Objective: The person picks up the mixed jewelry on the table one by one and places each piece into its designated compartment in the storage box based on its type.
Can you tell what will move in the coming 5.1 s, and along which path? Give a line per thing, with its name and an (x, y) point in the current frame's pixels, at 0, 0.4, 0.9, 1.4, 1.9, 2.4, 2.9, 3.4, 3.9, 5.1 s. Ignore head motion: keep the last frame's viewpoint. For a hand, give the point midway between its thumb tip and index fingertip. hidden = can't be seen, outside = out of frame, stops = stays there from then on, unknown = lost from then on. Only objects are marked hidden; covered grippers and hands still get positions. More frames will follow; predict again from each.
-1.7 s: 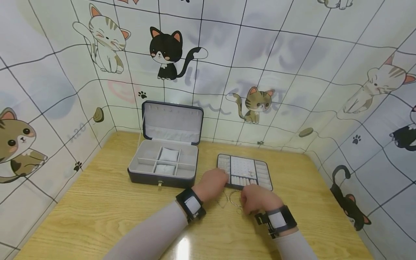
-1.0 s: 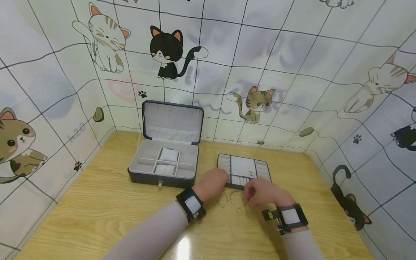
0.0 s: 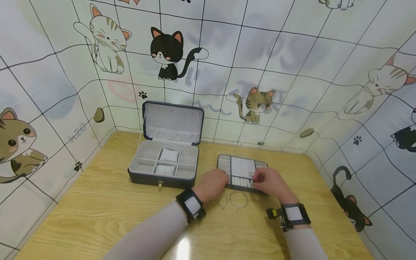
small ring: (252, 181) (249, 180) (244, 180) (243, 180) (243, 180) (243, 180) (244, 181) (244, 181) (244, 181) hidden
right hand: (257, 184) (252, 182) (248, 183) stops

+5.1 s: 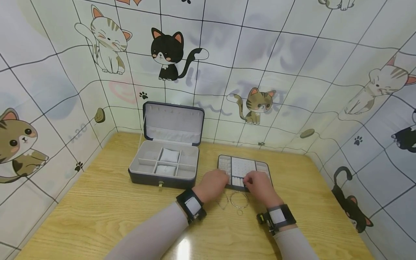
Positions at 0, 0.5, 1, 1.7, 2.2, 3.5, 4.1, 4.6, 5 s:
right hand: (247, 183) (247, 183) (247, 183) (247, 183) (244, 192) (244, 210) (241, 211) (238, 210) (236, 206)

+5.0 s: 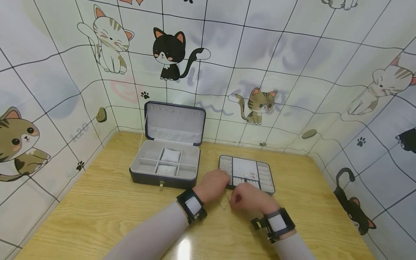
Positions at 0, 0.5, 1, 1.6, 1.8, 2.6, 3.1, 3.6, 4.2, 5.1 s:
small ring: hidden (247, 188) (252, 181) (251, 180) (251, 180) (249, 180) (249, 180) (249, 181) (249, 182) hidden
right hand: (237, 207) (251, 191) (255, 183) stops

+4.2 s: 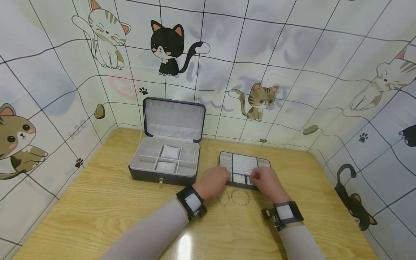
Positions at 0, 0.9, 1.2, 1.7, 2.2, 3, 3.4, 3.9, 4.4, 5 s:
right hand: (253, 180) (254, 182) (253, 182) (254, 183) (254, 183) (253, 182) (251, 182) (244, 184) (241, 195) (238, 202)

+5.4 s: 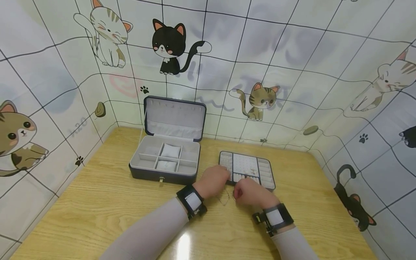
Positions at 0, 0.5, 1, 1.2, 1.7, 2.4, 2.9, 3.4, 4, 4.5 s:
thin silver bangle: (239, 197) (237, 197) (236, 197) (236, 196) (236, 190) (234, 185) (235, 184) (235, 181) (232, 179) (231, 180)
right hand: (241, 201) (243, 203) (242, 201) (241, 199) (241, 192) (243, 185) (246, 181) (247, 179) (244, 178) (243, 178)

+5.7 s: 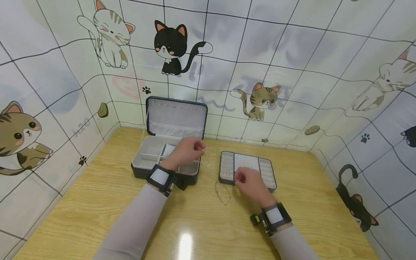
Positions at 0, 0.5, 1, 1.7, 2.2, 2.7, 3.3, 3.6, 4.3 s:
thin silver bangle: (208, 157) (196, 152) (188, 150) (191, 153) (191, 155) (191, 156) (192, 157) (192, 157) hidden
left hand: (206, 151) (196, 147) (187, 146) (188, 149) (188, 149) (190, 150) (193, 148) (195, 147) (201, 146)
right hand: (238, 181) (238, 182) (238, 182) (239, 181) (238, 181) (238, 181) (237, 182) (235, 186) (233, 200)

